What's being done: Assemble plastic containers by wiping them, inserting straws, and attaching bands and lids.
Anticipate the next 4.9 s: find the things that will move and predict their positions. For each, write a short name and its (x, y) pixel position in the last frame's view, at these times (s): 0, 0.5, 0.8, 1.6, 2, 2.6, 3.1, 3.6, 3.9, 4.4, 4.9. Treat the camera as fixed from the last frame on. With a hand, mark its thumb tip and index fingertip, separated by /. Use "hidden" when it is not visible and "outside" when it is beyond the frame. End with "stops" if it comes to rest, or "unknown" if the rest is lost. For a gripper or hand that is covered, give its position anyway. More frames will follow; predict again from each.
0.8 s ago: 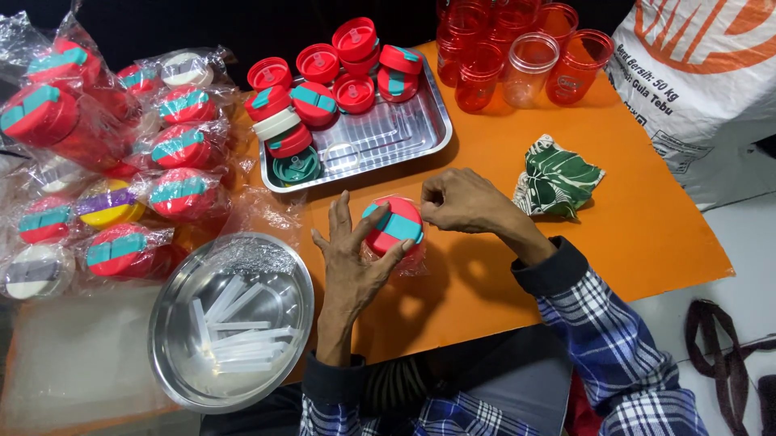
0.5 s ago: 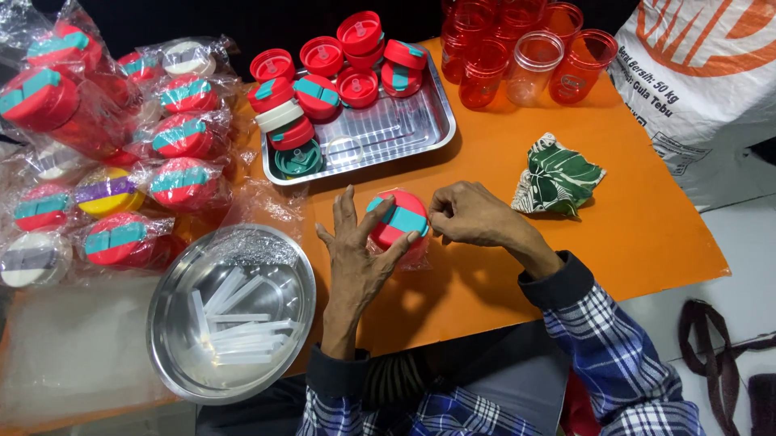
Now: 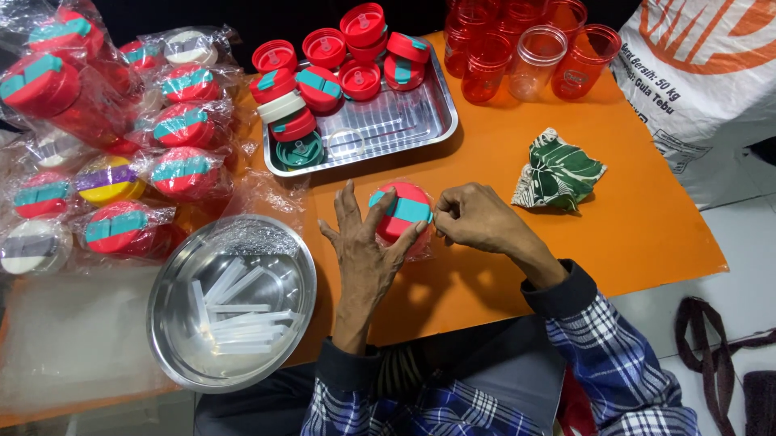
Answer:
clear plastic bag: (418, 251) (422, 247) (421, 244) (424, 242) (427, 241) (432, 238) (430, 239) (429, 240) (399, 248) (396, 247) (392, 247)
left hand: (422, 225)/(392, 192) (423, 223)/(390, 191) (423, 228)/(389, 191) (428, 231)/(388, 198) (432, 227)/(389, 197) (430, 232)/(392, 199) (430, 232)/(395, 201) (429, 232)/(391, 196) (376, 218)/(362, 216) (376, 206)/(372, 212) (364, 208)/(365, 214)
right hand: (434, 221)/(439, 231) (435, 231)/(441, 227) (436, 223)/(436, 226) (434, 199)/(446, 191) (434, 185)/(436, 191) (450, 212)/(451, 222) (426, 195)/(440, 183) (421, 180)/(426, 168) (396, 228)/(401, 216) (400, 237)/(399, 217) (402, 235)/(398, 216)

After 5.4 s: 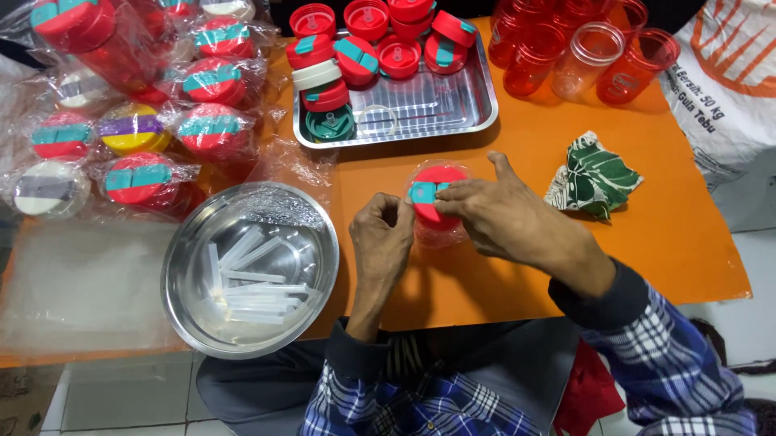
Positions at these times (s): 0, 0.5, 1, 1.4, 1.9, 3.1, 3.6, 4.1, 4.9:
clear plastic bag: (436, 235) (448, 235) (456, 235) (455, 236) (448, 235) (446, 181) (448, 179) (450, 172) (441, 168)
left hand: (408, 200)/(409, 214) (438, 213)/(431, 230) (436, 227)/(443, 226) (438, 224)/(437, 227) (437, 206)/(440, 204) (396, 196)/(410, 183) (435, 174)/(435, 107) (434, 140)/(434, 147) (453, 253)/(401, 130)
right hand: (472, 217)/(443, 211) (477, 209)/(491, 213) (470, 194)/(469, 194) (465, 201)/(465, 196) (461, 197)/(466, 202) (510, 185)/(523, 190) (476, 179)/(488, 133) (481, 148)/(480, 136) (459, 141)/(466, 142)

